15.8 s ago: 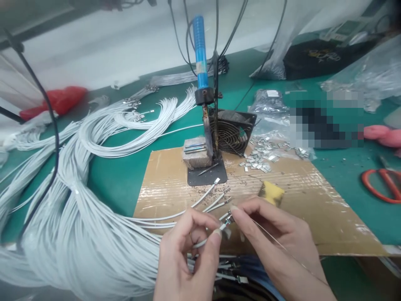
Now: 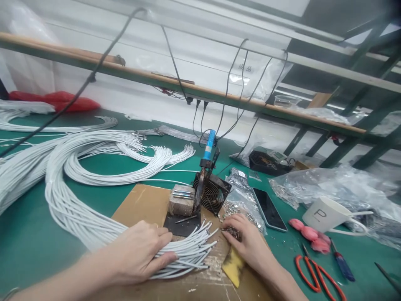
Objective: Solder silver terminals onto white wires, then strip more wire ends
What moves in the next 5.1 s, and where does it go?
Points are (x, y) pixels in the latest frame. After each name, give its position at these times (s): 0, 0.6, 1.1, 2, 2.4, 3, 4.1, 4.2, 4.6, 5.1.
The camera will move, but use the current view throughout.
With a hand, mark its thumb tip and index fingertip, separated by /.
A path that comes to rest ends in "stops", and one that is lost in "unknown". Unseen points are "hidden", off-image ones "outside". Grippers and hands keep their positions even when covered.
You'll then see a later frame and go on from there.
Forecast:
bundle of white wires: (94, 230) (91, 235) (87, 232) (98, 230) (100, 230) (101, 230) (107, 229) stops
pile of silver terminals: (233, 224) (229, 214) (230, 218) (241, 232) (240, 231) (245, 232) stops
left hand: (175, 254)/(164, 255) (174, 273)/(170, 245) (173, 267)/(171, 245) (171, 261)/(172, 230) (170, 261)/(171, 234) (171, 260)/(170, 234) (167, 257)/(168, 237) (167, 257)/(169, 237) (169, 256)/(169, 233) (171, 256)/(169, 236)
right hand: (224, 230)/(223, 231) (222, 217)/(223, 208) (221, 219)/(223, 220) (221, 194)/(222, 187) (228, 206)/(230, 203) (242, 198)/(245, 196) (246, 192)/(251, 190) (247, 204)/(253, 203) (253, 195)/(258, 195) (253, 234)/(253, 228)

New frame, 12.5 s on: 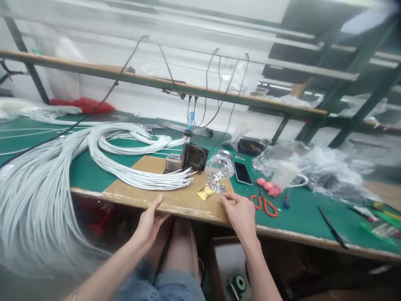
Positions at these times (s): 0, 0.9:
left hand: (162, 196)/(164, 195) (162, 254)/(161, 248)
right hand: (224, 194)/(225, 199) (208, 193)/(213, 193)

